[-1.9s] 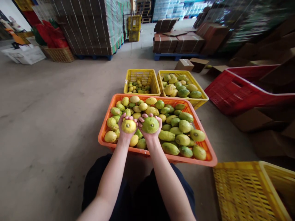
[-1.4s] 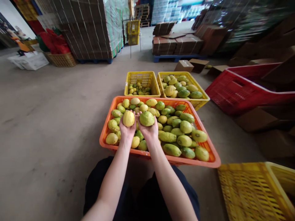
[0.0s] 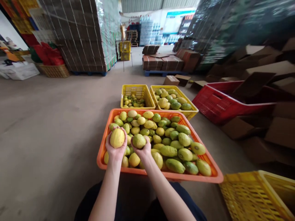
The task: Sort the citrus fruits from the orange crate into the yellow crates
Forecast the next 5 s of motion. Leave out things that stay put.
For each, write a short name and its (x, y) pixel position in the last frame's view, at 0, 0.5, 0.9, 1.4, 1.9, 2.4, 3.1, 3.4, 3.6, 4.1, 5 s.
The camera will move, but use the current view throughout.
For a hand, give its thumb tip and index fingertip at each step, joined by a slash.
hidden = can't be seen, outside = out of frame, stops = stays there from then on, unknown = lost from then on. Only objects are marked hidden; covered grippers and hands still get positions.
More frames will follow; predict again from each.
yellow lemon: (117, 138) (110, 137) (118, 140) (148, 123) hidden hidden hidden hidden hidden hidden hidden
round green citrus: (139, 141) (127, 94) hidden hidden hidden hidden hidden hidden hidden hidden hidden
large bumpy yellow citrus: hidden hidden hidden hidden hidden hidden hidden hidden hidden (170, 127) (213, 138)
left hand: (113, 132)/(112, 127) (105, 132)/(105, 126) (114, 137)/(116, 128) (147, 119)/(146, 117) (176, 83)/(168, 85) (121, 138)/(117, 136) (113, 153)/(111, 149) (112, 152)/(110, 148) (111, 151)/(109, 147) (121, 148)/(120, 145) (122, 138)/(125, 132)
right hand: (142, 137)/(142, 136) (131, 100)/(130, 101) (140, 134)/(140, 133) (170, 145)/(167, 143) (179, 143)/(176, 141) (162, 134)/(162, 135) (130, 138)/(130, 138) (123, 142)/(127, 136) (122, 141)/(126, 138) (168, 127)/(165, 121) (215, 132)/(208, 129)

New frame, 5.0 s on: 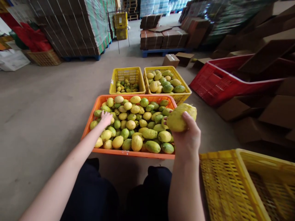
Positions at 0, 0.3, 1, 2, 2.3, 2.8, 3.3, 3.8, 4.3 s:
large bumpy yellow citrus: (181, 117) (180, 117) (170, 115) (126, 120) (125, 121) stops
small green citrus: hidden hidden (120, 115) (105, 123) stops
left hand: (109, 123)/(112, 118) (115, 126)/(115, 120) (123, 120)/(119, 114) (104, 114)/(107, 116) stops
right hand: (182, 111)/(179, 109) (181, 111)/(179, 108) (169, 109)/(169, 107) (130, 110)/(125, 113) (128, 111)/(125, 113) stops

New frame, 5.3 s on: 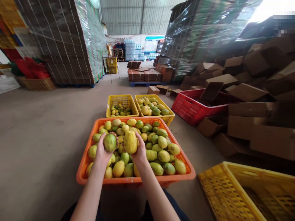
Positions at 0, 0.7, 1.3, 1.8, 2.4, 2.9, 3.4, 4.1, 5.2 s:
large bumpy yellow citrus: (130, 142) (132, 137) (130, 137) (130, 138) (130, 137) (132, 135) (133, 135) (136, 132) (131, 132)
small green citrus: (110, 142) (109, 142) (113, 138) (114, 140) (115, 138) (115, 137) (116, 137) (116, 134) (117, 133)
left hand: (108, 134)/(109, 133) (107, 135)/(108, 131) (111, 132)/(113, 132) (109, 132)/(117, 133) (109, 134)/(118, 133) (110, 135)/(118, 133) (111, 134)/(119, 133) (123, 135)/(113, 129) (123, 135)/(115, 130)
right hand: (134, 132)/(129, 134) (135, 130)/(132, 130) (134, 131)/(130, 131) (133, 131)/(127, 132) (134, 132)/(126, 132) (137, 133)/(127, 133) (137, 135)/(129, 134) (131, 133)/(140, 127) (126, 135)/(130, 125)

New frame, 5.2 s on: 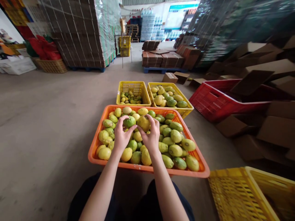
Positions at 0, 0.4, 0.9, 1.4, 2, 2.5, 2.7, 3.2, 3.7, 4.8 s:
large bumpy yellow citrus: (144, 123) (143, 123) (146, 124) (147, 127) (149, 127) (150, 128) (148, 129) (149, 129) (149, 131) (168, 133)
small green citrus: (129, 122) (129, 122) (131, 124) (128, 127) (128, 127) (127, 128) (126, 129) (128, 129) (127, 130) (139, 95)
left hand: (136, 125)/(128, 119) (137, 125)/(130, 118) (129, 120)/(128, 115) (126, 118)/(126, 118) (126, 119)/(125, 119) (126, 119)/(126, 120) (123, 122)/(127, 121) (125, 122)/(129, 120) (124, 123)/(127, 119) (131, 93)/(132, 92)
right hand: (139, 125)/(145, 115) (138, 125)/(144, 115) (148, 124)/(150, 119) (150, 120)/(145, 120) (152, 120)/(147, 118) (155, 120)/(149, 119) (152, 121)/(147, 120) (153, 122)/(146, 121) (152, 121)/(145, 121) (173, 125)/(167, 123)

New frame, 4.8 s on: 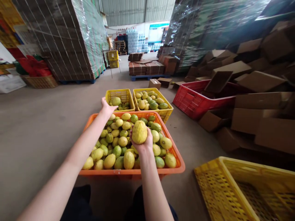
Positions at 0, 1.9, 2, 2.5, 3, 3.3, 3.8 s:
large bumpy yellow citrus: (140, 132) (143, 106) stops
oval yellow-green citrus: hidden hidden hidden hidden (97, 144) (85, 148) (90, 136)
large oblong green citrus: (156, 127) (156, 127) (156, 127) (156, 127) (156, 127) (155, 126) (148, 118)
left hand: (107, 100)/(109, 99) (74, 156)/(76, 155) (78, 154)/(81, 154) (86, 152)/(89, 151) (96, 137)/(101, 134) (85, 142)/(88, 139) (86, 132)/(92, 130)
right hand: (143, 125)/(138, 123) (151, 116)/(151, 115) (152, 120)/(152, 119) (145, 136)/(148, 132) (114, 130)/(117, 127) (152, 129)/(156, 126) (146, 118)/(148, 116)

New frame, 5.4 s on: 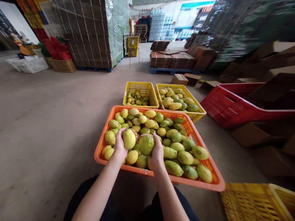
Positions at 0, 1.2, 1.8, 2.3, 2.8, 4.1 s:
oval yellow-green citrus: (129, 139) (128, 135) (130, 136) (131, 139) (132, 139) (129, 126)
large oblong green citrus: (146, 144) (148, 142) (148, 143) (148, 144) (149, 144) (150, 132)
left hand: (125, 128)/(129, 128) (123, 127)/(129, 126) (126, 125)/(129, 128) (131, 126)/(132, 132) (132, 127)/(133, 132) (130, 124)/(126, 121)
right hand: (153, 131)/(145, 137) (154, 135)/(148, 134) (154, 136)/(146, 134) (150, 133)/(146, 135) (150, 134)/(147, 135) (151, 129)/(152, 130)

